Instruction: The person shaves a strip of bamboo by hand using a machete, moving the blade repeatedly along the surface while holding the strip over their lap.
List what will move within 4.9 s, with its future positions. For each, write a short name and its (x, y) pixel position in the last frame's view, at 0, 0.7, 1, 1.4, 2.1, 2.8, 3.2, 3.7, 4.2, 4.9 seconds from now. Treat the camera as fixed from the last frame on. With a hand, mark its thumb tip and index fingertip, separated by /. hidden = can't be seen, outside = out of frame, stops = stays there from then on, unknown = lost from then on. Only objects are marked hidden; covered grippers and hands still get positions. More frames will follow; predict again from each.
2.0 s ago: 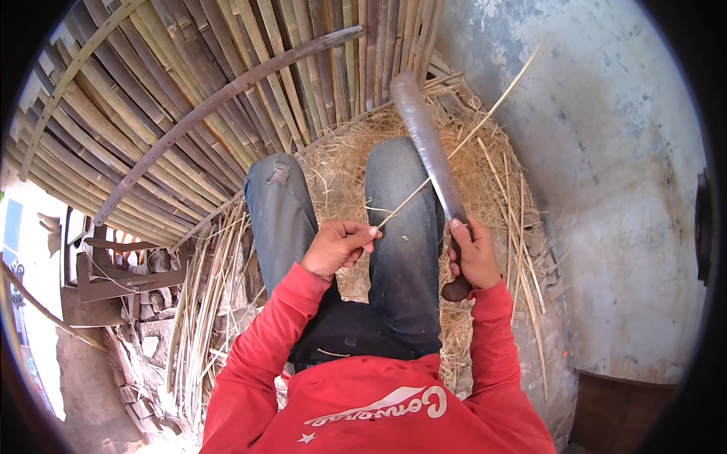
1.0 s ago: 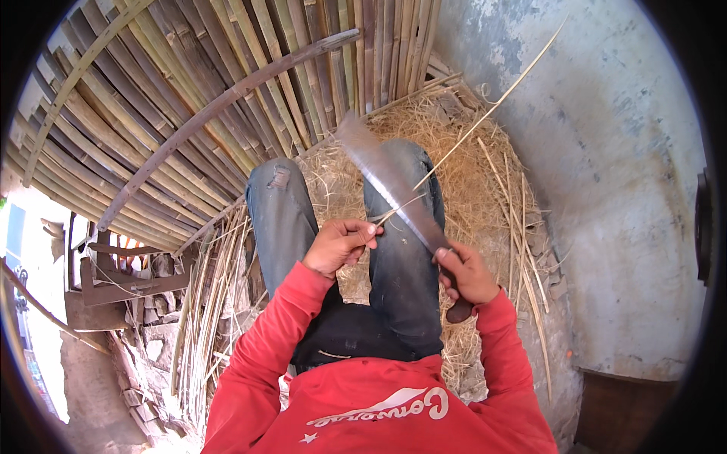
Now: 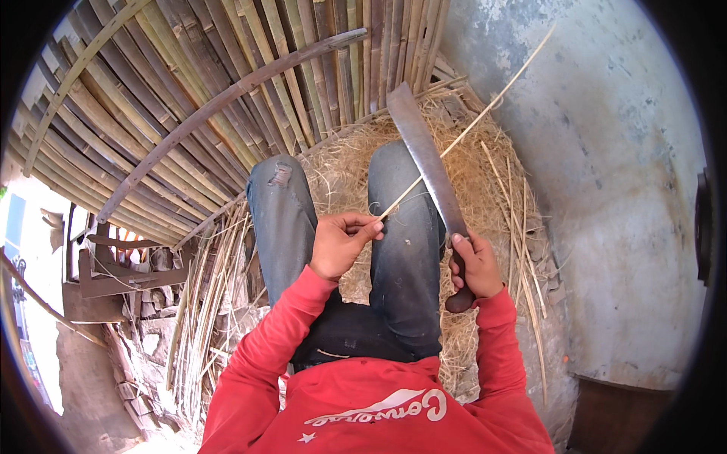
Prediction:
machete with dark curved handle: (436, 185) (438, 182) (407, 199) (429, 180) (414, 189) (404, 197) (406, 192) (453, 177) (393, 215) (397, 202)
thin bamboo strip: (463, 135) (426, 174) (435, 163) (439, 164) (440, 163) (432, 162) (431, 163) (441, 159) (426, 144) (444, 139)
left hand: (379, 226)/(379, 223) (301, 273)/(303, 274) (313, 262)/(316, 274) (311, 254)/(315, 268) (323, 254)/(325, 269) (327, 249)/(330, 259) (329, 249)/(333, 258) (339, 242)/(344, 251) (343, 238)/(349, 250) (346, 237)/(353, 247)
right hand: (454, 237)/(447, 242) (455, 231)/(450, 236) (440, 237)/(436, 245) (451, 222)/(447, 233) (439, 233)/(435, 245) (436, 238)/(432, 247) (439, 234)/(434, 241) (454, 228)/(448, 239) (431, 252)/(429, 261) (433, 244)/(430, 250)

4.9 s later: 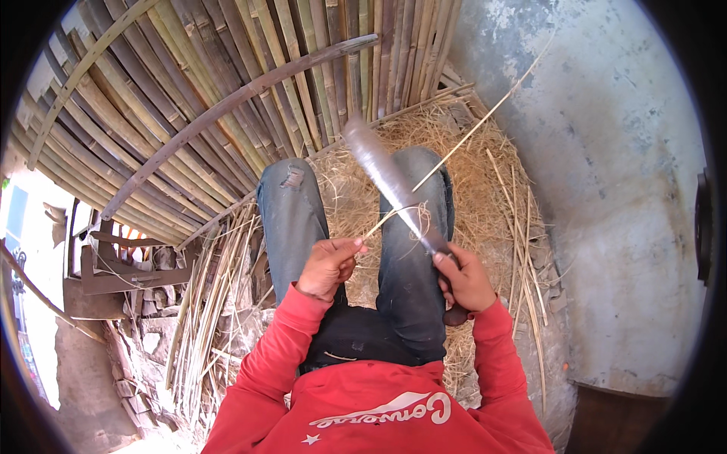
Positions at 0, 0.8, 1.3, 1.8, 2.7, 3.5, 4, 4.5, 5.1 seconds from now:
machete with dark curved handle: (408, 209) (443, 193) (491, 185) (492, 175) (521, 191) (492, 189) (518, 170) (540, 180) (375, 227)
thin bamboo strip: (457, 149) (473, 156) (477, 155) (476, 203) (290, 102) (282, 126) (298, 112) (311, 236) (367, 241)
left hand: (357, 242)/(364, 252) (366, 238)/(374, 249) (412, 255)/(423, 264) (405, 217)/(410, 202) (381, 172)/(378, 168) (287, 152)/(290, 145) (368, 204)/(375, 164) (390, 219)/(386, 213) (372, 251)/(370, 247)
right hand: (443, 252)/(439, 257) (450, 246)/(445, 259) (445, 237)/(460, 225) (453, 247)/(466, 228) (466, 246)/(484, 219) (462, 254)/(478, 241) (489, 244)/(505, 220) (510, 234)/(530, 215) (426, 269)/(449, 250)

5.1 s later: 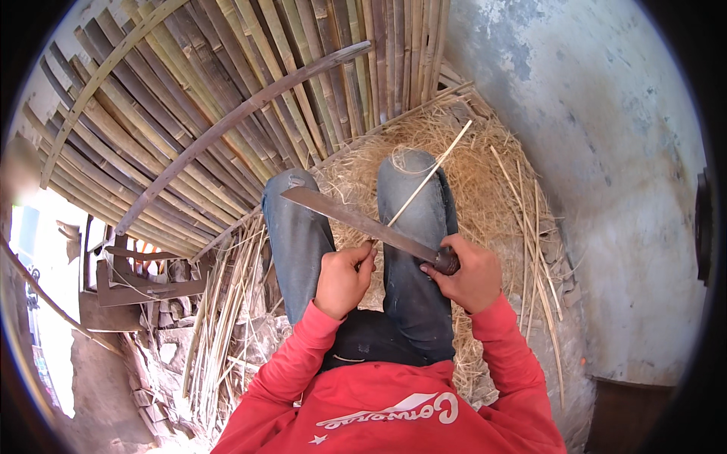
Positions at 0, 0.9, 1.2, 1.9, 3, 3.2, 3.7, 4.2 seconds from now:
machete with dark curved handle: (375, 229) (421, 162) (376, 208) (472, 133) (466, 141) (390, 205) (501, 133) (371, 236)
thin bamboo strip: (369, 244) (357, 265) (361, 266) (345, 269) (349, 266) (360, 260) (343, 264) (363, 252)
left hand: (374, 253)/(373, 250) (356, 273)/(360, 267) (360, 274)/(366, 271) (339, 282)/(347, 281) (347, 273)/(349, 265) (354, 270)/(356, 263) (336, 281)/(340, 272) (356, 265)/(359, 257)
right hand: (428, 268)/(449, 247) (446, 214)/(469, 214) (425, 233)/(454, 231) (485, 176)/(506, 191) (474, 189)/(494, 203) (437, 234)/(465, 234) (503, 166)/(514, 183) (418, 260)/(450, 252)

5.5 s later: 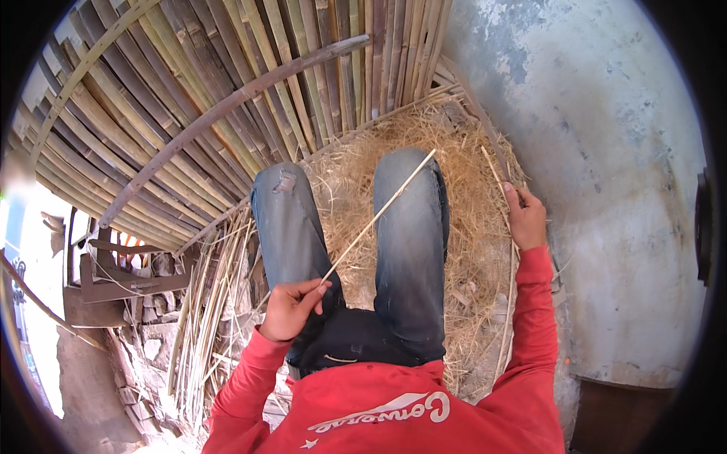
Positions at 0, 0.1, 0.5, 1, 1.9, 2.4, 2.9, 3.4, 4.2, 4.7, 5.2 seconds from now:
machete with dark curved handle: (492, 136) (470, 135) (476, 106) (463, 82) (427, 103) (474, 123) (438, 167) (421, 189) (408, 203) (401, 210) (434, 183)
thin bamboo strip: (329, 274) (331, 273) (326, 273) (323, 270) (333, 269) (339, 266) (361, 232) (364, 227) (373, 222) (368, 223) (351, 253)
left hand: (322, 290)/(328, 285) (323, 289)/(330, 286) (320, 288)/(325, 283) (315, 287)/(321, 282) (328, 281)/(333, 274) (334, 281)/(340, 278) (359, 243)/(360, 233) (360, 237)/(361, 230) (374, 228)/(376, 225) (368, 231)/(371, 224) (277, 317)/(278, 297)
right hand: (504, 186)/(514, 210) (492, 190)/(501, 214) (445, 161)/(458, 162) (457, 135)/(471, 139) (429, 165)/(441, 168) (439, 161)/(449, 174) (447, 215)/(446, 216) (444, 231)/(440, 233) (440, 239)/(440, 239) (434, 250)/(436, 253) (455, 230)/(453, 234)

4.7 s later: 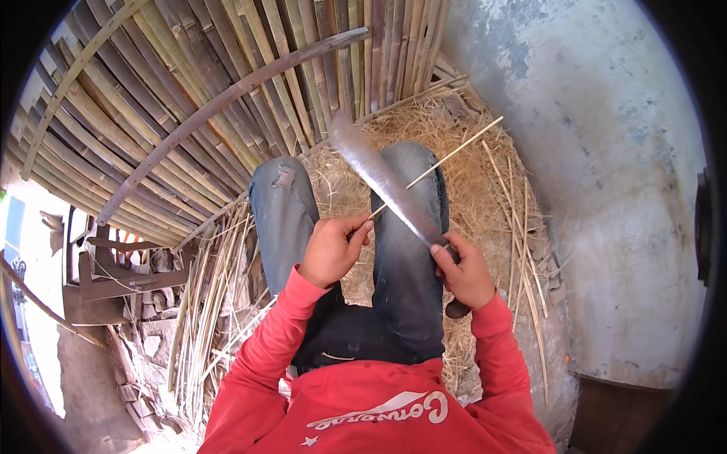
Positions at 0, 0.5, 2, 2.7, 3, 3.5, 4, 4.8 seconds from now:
machete with dark curved handle: (403, 204) (438, 178) (409, 200) (429, 186) (443, 179) (415, 202) (495, 180) (508, 167)
thin bamboo strip: (369, 218) (352, 247) (388, 215) (417, 192) (435, 171) (434, 161) (48, 226) (359, 214)
left hand: (369, 226)/(372, 218) (276, 312)/(277, 292) (308, 301)/(315, 291) (349, 262)/(361, 260) (366, 244)/(378, 247) (371, 237)/(381, 239) (67, 218)/(71, 201) (400, 238)/(411, 225)
right hand: (436, 246)/(438, 249) (458, 226)/(456, 230) (444, 243)/(449, 245) (446, 242)/(448, 243) (452, 237)/(453, 240) (440, 245)/(437, 251) (469, 233)/(473, 227) (460, 195)/(478, 190)

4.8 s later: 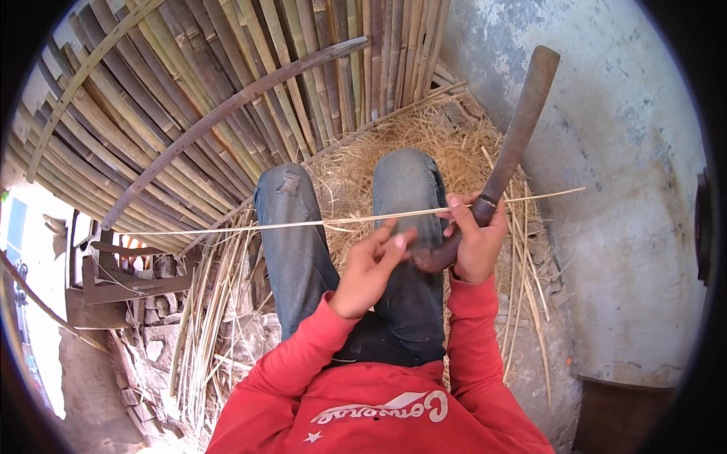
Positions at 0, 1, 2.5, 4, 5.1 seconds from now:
machete with dark curved handle: (503, 170) (455, 242) (381, 176) (415, 172) (457, 148)
thin bamboo strip: (358, 219) (442, 159) (417, 151) (432, 185) (400, 228)
left hand: (398, 242)/(409, 229) (373, 240)/(380, 243) (358, 256)/(370, 259) (357, 261)/(361, 268) (337, 282)/(340, 295)
right hand: (456, 199)/(474, 194) (444, 246)/(457, 228) (416, 227)/(447, 220) (446, 216)/(474, 220) (470, 186)/(478, 202)

